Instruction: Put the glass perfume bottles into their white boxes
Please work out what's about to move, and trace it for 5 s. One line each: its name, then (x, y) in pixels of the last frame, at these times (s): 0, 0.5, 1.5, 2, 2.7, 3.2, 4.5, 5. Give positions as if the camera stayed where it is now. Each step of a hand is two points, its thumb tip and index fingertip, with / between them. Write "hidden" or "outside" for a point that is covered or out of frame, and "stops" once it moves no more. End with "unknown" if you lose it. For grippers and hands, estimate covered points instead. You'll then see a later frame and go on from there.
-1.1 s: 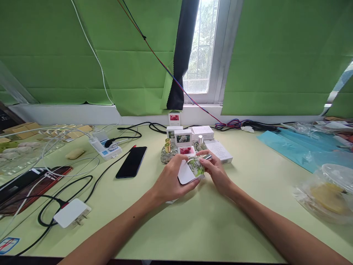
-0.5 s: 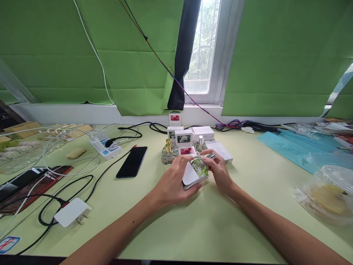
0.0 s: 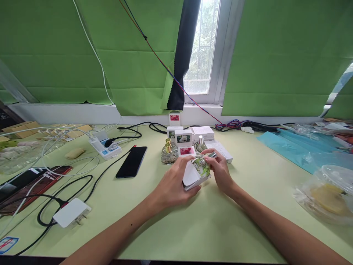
left hand: (198, 187)/(196, 159) (200, 186)/(194, 162) (200, 185)/(194, 167) stops
right hand: (205, 157)/(203, 157) (203, 157)/(202, 157) (203, 157)/(201, 158) (202, 157)/(202, 159) (204, 154)/(203, 160) (204, 154)/(202, 161) (199, 156)/(199, 162) (198, 158)/(197, 163)

